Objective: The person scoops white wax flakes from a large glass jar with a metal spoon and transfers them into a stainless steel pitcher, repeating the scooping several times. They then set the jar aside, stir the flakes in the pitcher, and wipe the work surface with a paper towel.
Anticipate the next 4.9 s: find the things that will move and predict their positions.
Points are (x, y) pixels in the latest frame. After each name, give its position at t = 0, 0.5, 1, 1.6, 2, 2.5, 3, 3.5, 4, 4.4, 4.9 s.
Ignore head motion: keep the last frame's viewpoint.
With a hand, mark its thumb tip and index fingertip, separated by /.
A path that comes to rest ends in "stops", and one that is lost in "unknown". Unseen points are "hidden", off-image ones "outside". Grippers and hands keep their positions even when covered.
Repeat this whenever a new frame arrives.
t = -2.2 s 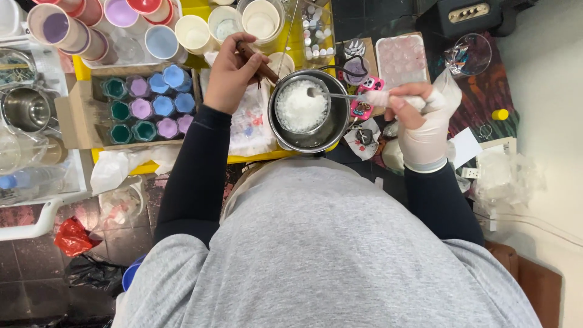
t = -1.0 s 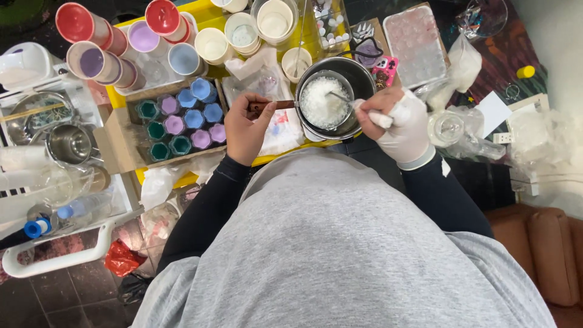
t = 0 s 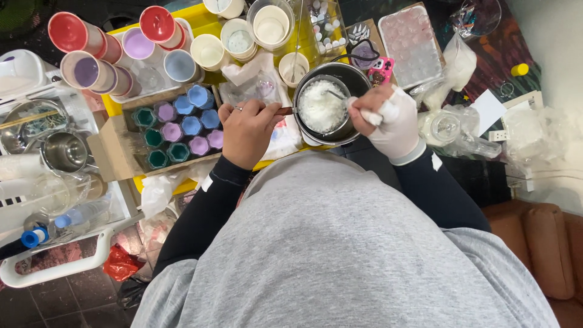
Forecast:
metal spoon with white wrapped handle: (352, 103) (355, 116) (330, 130) (351, 107) (352, 102) (338, 133) (323, 110) (349, 95) (355, 121) (349, 111) (355, 119)
right hand: (351, 106)/(359, 107) (354, 119)/(361, 119) (326, 135)/(332, 132) (351, 110)/(360, 109) (350, 107)/(358, 105) (334, 136)/(340, 134) (317, 116)/(327, 108) (346, 102)/(354, 96) (353, 121)/(363, 123) (346, 120)/(355, 117) (354, 123)/(364, 124)

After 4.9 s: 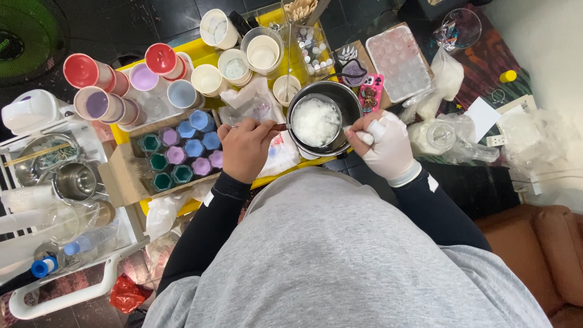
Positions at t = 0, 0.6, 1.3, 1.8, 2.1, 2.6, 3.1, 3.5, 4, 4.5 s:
metal spoon with white wrapped handle: (348, 129) (316, 131) (346, 117) (328, 140) (316, 127) (336, 108) (347, 120) (324, 136) (331, 111) (347, 128)
right hand: (347, 133)/(356, 133) (311, 139)/(318, 132) (344, 124)/(352, 120) (325, 144)/(331, 143) (312, 133)/(321, 129) (333, 116)/(342, 109) (344, 122)/(355, 123) (318, 139)/(324, 138) (329, 119)/(335, 114) (342, 126)/(353, 129)

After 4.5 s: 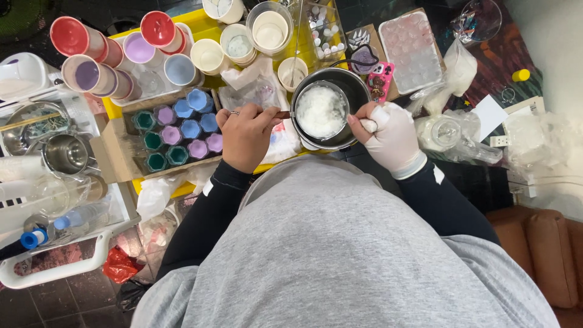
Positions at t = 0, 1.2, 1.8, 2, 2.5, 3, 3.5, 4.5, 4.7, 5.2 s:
metal spoon with white wrapped handle: (353, 120) (353, 118) (346, 101) (348, 109) (333, 104) (347, 113) (341, 105) (341, 111) (346, 113) (339, 109)
right hand: (348, 118)/(359, 121) (352, 112)/(359, 116) (346, 107)/(354, 103) (347, 111)/(356, 111) (332, 113)/(339, 108) (345, 113)/(355, 114) (339, 108)/(347, 107) (339, 111)/(347, 111) (344, 112)/(354, 113) (337, 111)/(344, 110)

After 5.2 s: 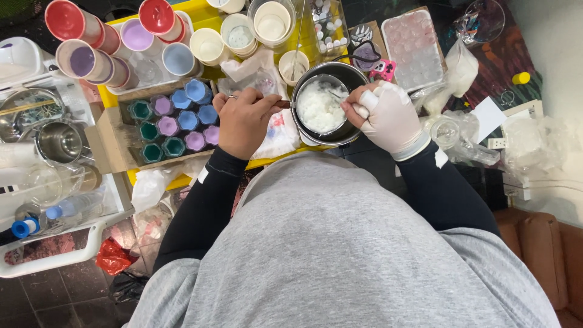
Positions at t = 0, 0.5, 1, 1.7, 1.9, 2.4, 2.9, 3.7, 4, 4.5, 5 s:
metal spoon with white wrapped handle: (345, 103) (351, 112) (354, 114) (367, 117) (369, 116) (367, 117) (364, 121) (365, 122) (364, 120) (370, 115) (372, 102)
white paper cup with dark streaks: (226, 3) (226, 3) (226, 3) outside (209, 24) (218, 41) (211, 40) (211, 40) hidden hidden hidden
white paper cup with pale green wax residue: (239, 33) (239, 33) (239, 33) (239, 33) (239, 33) (239, 33) (243, 39) (239, 32) (199, 25) (211, 42) (199, 33)
left hand: (278, 108)/(278, 100) (279, 109)/(278, 101) (250, 54)/(248, 47) (227, 12)/(225, 15) (214, 46)/(215, 50) (227, 65)/(227, 55) (253, 65)/(249, 62) (249, 54)/(249, 54) (216, 49)/(213, 47) (231, 68)/(221, 52) (228, 68)/(231, 62)
right hand: (343, 106)/(350, 104) (349, 113)/(359, 115) (356, 121)/(364, 115) (369, 123)/(376, 119) (372, 122)/(379, 116) (371, 123)/(379, 118) (368, 127)/(375, 122) (367, 129)/(375, 122) (367, 127)/(375, 122) (373, 121)/(382, 118) (380, 97)/(383, 100)

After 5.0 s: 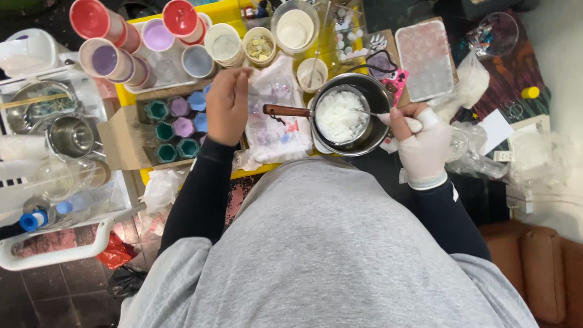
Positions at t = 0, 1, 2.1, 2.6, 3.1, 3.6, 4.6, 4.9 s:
metal spoon with white wrapped handle: (385, 118) (366, 124) (361, 118) (371, 119) (368, 116) (373, 106) stops
small steel pitcher with wooden handle: (342, 115) (332, 117) (336, 115) (338, 114) (340, 111) (342, 100) stops
paper cup with light blue interior: (198, 62) (198, 62) (198, 62) (198, 62) (198, 62) (198, 62) (190, 44) (162, 45)
left hand: (244, 77)/(248, 71) (279, 119)/(285, 110) (281, 117)/(282, 105) (284, 113)/(285, 102) (283, 111)/(269, 86) (243, 102)/(229, 91) (215, 57)/(178, 28) (197, 60)/(152, 24)
right hand: (393, 113)/(395, 116) (359, 117)/(370, 123) (365, 135)/(365, 120) (380, 133)/(384, 121) (378, 127)/(389, 110) (423, 117)/(440, 104) (324, 149)/(338, 138) (317, 145)/(329, 133)

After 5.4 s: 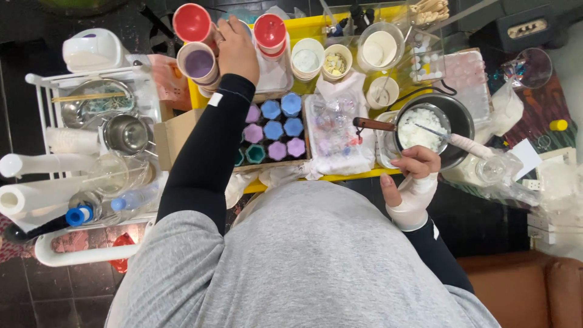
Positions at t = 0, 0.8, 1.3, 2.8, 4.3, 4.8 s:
white paper cup with pale green wax residue: (307, 56) (307, 56) (307, 56) (310, 51) (271, 66) (271, 66)
stack of cream paper cups: (306, 71) (306, 71) (306, 71) (304, 62) (271, 74) (271, 74)
left hand: (242, 42)/(228, 15) (239, 35)/(229, 22) (257, 68)/(246, 29) (266, 143)/(262, 127) (274, 145)/(272, 128) (280, 145)/(278, 127)
right hand: (383, 175)/(395, 165) (387, 174)/(400, 163) (350, 154)/(357, 139) (314, 74)/(317, 34) (346, 24)/(346, 22) (339, 27)/(335, 17)

